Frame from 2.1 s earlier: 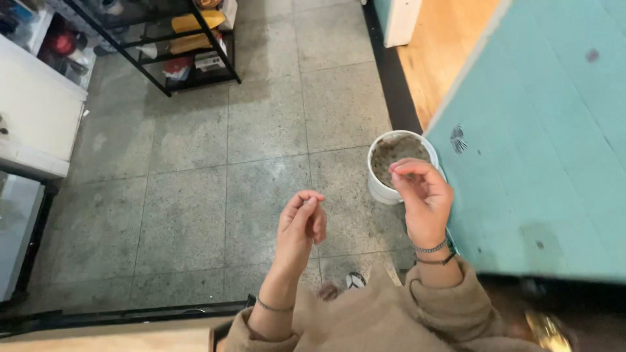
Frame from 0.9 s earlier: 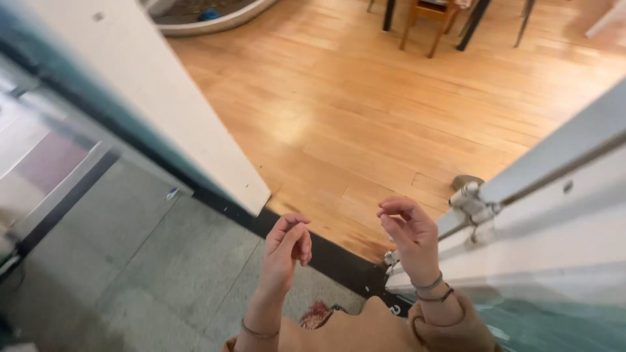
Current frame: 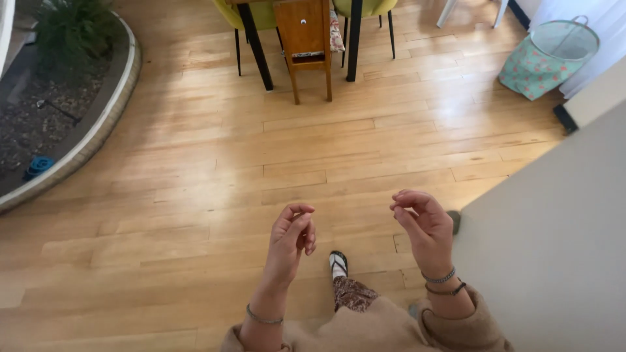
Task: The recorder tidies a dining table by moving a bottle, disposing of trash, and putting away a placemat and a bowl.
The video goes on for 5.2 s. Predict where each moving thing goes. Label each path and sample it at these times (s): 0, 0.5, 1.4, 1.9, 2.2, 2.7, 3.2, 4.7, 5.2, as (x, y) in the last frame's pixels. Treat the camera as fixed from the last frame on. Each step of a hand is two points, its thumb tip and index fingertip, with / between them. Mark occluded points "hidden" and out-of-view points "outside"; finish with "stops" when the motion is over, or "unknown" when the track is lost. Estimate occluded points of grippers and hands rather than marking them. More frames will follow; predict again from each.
green and beige foil snack bag: hidden hidden outside outside outside outside outside (337, 104) (358, 237)
left hand: (305, 215)/(310, 211) (268, 72)/(272, 72) outside outside outside outside outside (346, 80)/(362, 95) (374, 210)/(386, 232)
right hand: (399, 209)/(399, 198) (332, 55)/(330, 46) outside outside outside outside outside (314, 107)/(329, 118) (330, 242)/(343, 246)

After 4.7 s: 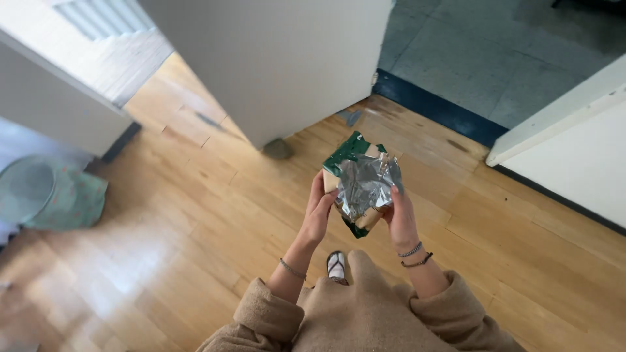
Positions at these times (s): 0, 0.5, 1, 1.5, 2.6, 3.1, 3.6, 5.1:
green and beige foil snack bag: (361, 184) (427, 76) outside outside outside outside (368, 0) outside
left hand: (334, 192)/(332, 166) (407, 74)/(405, 63) outside outside outside/(371, 5) outside/(374, 15) outside/(374, 13) outside
right hand: (396, 187)/(380, 178) (459, 78)/(441, 83) outside outside outside outside outside outside

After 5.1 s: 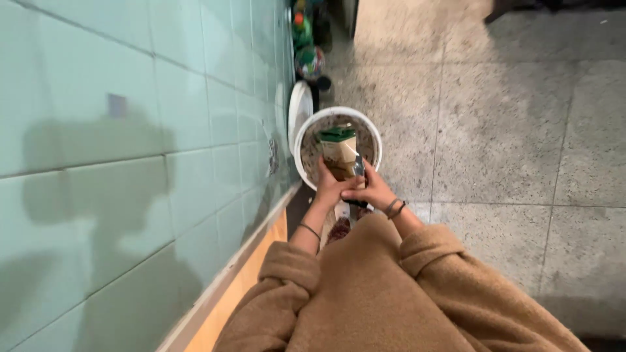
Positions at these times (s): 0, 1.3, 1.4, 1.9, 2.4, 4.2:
green and beige foil snack bag: (340, 156) outside outside hidden hidden hidden
left hand: (361, 179)/(322, 151) outside outside unknown
right hand: (344, 194)/(352, 156) outside outside unknown

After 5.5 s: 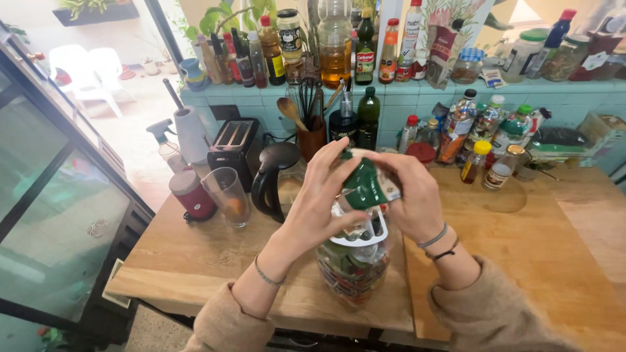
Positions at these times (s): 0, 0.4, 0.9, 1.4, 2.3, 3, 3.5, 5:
green and beige foil snack bag: (365, 184) (357, 200) (356, 204) (365, 189) (358, 206) (361, 199) (361, 210) (362, 217)
left hand: (369, 219)/(354, 157) (349, 205)/(355, 189) (343, 208)/(348, 200) (351, 218)/(351, 215) (352, 212)/(344, 195) (351, 212)/(350, 205) (350, 214)/(350, 201) (360, 224)/(350, 211)
right hand: (387, 181)/(376, 158) (381, 203)/(367, 190) (366, 199)/(357, 196) (375, 189)/(359, 180) (350, 192)/(342, 174) (377, 199)/(366, 185) (369, 209)/(364, 206) (376, 209)/(375, 212)

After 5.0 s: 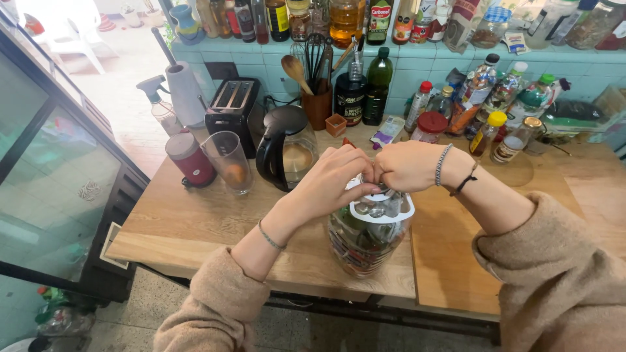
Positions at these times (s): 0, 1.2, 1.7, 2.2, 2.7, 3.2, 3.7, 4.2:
large clear plastic jug stuffed with wrappers: (367, 231) (406, 231) (477, 158) (413, 61) (378, 95) (373, 97) (373, 96) (399, 89)
red-orange food pouch: (355, 143) (355, 143) (366, 180) (366, 186) stops
left hand: (376, 195)/(366, 181) (368, 257)/(346, 193) (366, 181)/(362, 148) (416, 105)/(369, 50) (391, 115)/(342, 88) (384, 117)/(334, 94) (379, 118)/(337, 80) (408, 107)/(372, 68)
right hand: (390, 179)/(388, 183) (410, 274)/(441, 207) (471, 213)/(515, 145) (404, 114)/(456, 46) (380, 127)/(398, 77) (379, 158)/(376, 140) (390, 144)/(386, 136) (421, 91)/(418, 89)

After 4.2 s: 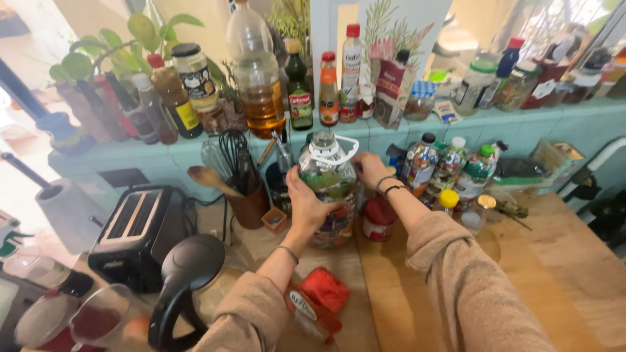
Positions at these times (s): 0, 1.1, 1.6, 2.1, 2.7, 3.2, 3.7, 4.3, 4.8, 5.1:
large clear plastic jug stuffed with wrappers: (329, 191) (317, 224) hidden hidden hidden hidden hidden hidden hidden hidden
left hand: (345, 201)/(296, 165) outside/(184, 346) unknown
right hand: (359, 167)/(355, 165) (265, 308)/(263, 296) unknown

